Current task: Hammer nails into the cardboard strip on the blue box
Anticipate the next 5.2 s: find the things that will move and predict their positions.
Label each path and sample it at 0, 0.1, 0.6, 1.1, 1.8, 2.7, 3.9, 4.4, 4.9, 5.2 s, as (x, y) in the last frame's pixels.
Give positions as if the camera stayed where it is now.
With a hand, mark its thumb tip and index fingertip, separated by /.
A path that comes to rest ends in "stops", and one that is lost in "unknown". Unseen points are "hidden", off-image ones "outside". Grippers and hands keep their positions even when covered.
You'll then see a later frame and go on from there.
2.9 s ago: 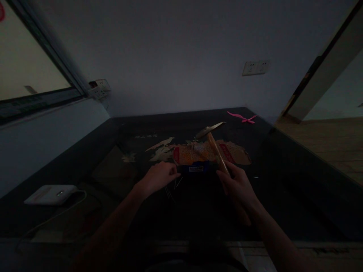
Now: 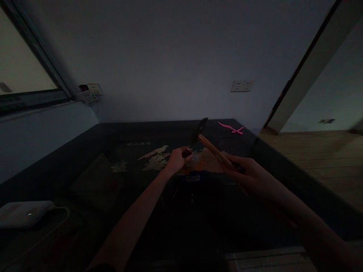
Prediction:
wooden-handled hammer: (228, 162) (224, 167) (224, 168) (227, 166) (224, 169) (223, 169) (222, 173) stops
left hand: (192, 156)/(192, 155) (191, 157)/(192, 154) (191, 158)/(192, 155) (191, 158)/(193, 155) (192, 157)/(193, 155) (192, 158)/(193, 155) (183, 160)/(184, 157) (183, 158)/(184, 157) (184, 158)/(185, 156) (177, 172)/(175, 171)
right hand: (224, 173)/(214, 162) (222, 175)/(213, 167) (221, 175)/(213, 168) (223, 175)/(214, 164) (220, 178)/(213, 170) (220, 180)/(213, 171) (218, 183)/(216, 173) (219, 185)/(215, 175) stops

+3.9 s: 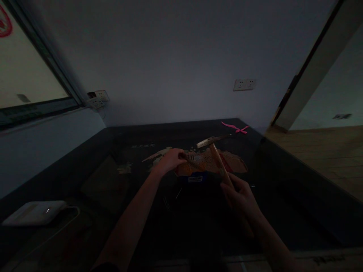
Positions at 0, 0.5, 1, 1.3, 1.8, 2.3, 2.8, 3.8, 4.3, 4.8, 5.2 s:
thin metal nail: (179, 193) (179, 193) (179, 193) (179, 193) (179, 193) (182, 191) (185, 188) (187, 173) (185, 168) (197, 154) (198, 155)
left hand: (185, 161)/(186, 158) (185, 159)/(187, 158) (186, 159)/(187, 157) (179, 173)/(177, 172) (174, 197)/(175, 197) (176, 193)/(179, 193) (180, 186)/(182, 185) (185, 177)/(185, 169) (185, 169)/(185, 169) (198, 153)/(197, 152) (198, 155)/(197, 155)

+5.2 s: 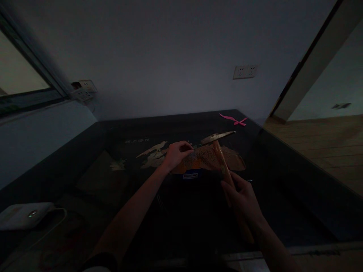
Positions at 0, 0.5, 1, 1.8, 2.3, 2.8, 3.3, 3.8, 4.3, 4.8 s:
wooden-handled hammer: (227, 173) (231, 168) (226, 165) (225, 169) (225, 165) (224, 166) (223, 169) (226, 166) (227, 166) (224, 169)
right hand: (221, 181)/(219, 171) (224, 176)/(221, 164) (222, 172)/(211, 164) (223, 177)/(215, 171) (222, 176)/(216, 168) (222, 177)/(215, 171) (222, 176)/(215, 171) (224, 175)/(217, 170) (223, 175)/(216, 168) (221, 179)/(214, 173)

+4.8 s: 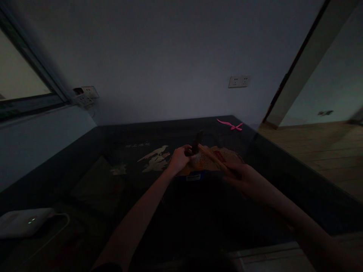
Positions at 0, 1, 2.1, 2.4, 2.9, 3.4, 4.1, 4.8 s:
wooden-handled hammer: (227, 169) (226, 169) (223, 172) (223, 170) (226, 167) (224, 168) (230, 166) (235, 160)
thin metal nail: hidden (166, 205) (171, 190) (173, 187) (192, 150) (195, 154) stops
left hand: (194, 157)/(194, 151) (163, 169)/(163, 168) (160, 210)/(161, 211) (166, 194)/(170, 191) (192, 148)/(191, 146) (195, 153)/(195, 151) (196, 156)/(196, 154) (196, 156)/(197, 155)
right hand: (224, 178)/(218, 173) (220, 177)/(216, 168) (217, 179)/(213, 170) (218, 178)/(213, 170) (219, 174)/(216, 166) (218, 175)/(216, 167) (224, 171)/(218, 162) (230, 171)/(220, 162)

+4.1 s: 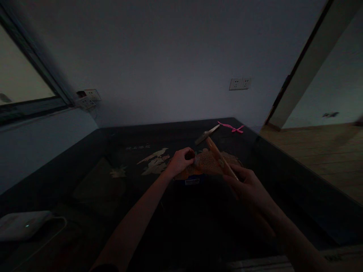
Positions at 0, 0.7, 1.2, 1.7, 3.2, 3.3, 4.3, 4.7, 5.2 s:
right hand: (222, 175)/(216, 166) (228, 176)/(218, 167) (227, 180)/(218, 173) (227, 181)/(218, 172) (227, 182)/(220, 178) (226, 180)/(219, 173) (229, 180)/(220, 172) (228, 180)/(219, 172) (227, 182)/(219, 175)

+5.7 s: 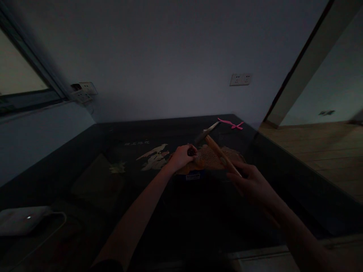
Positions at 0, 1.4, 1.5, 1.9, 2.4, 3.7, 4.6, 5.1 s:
wooden-handled hammer: (230, 165) (230, 172) (231, 171) (230, 172) (230, 170) (228, 171) (234, 164) (232, 166)
thin metal nail: hidden hidden hidden (188, 198) (195, 148) (198, 154) stops
left hand: (195, 158)/(197, 154) (173, 210)/(174, 213) (175, 209)/(175, 212) (186, 199)/(188, 199) (195, 149)/(194, 148) (198, 154)/(198, 153) stops

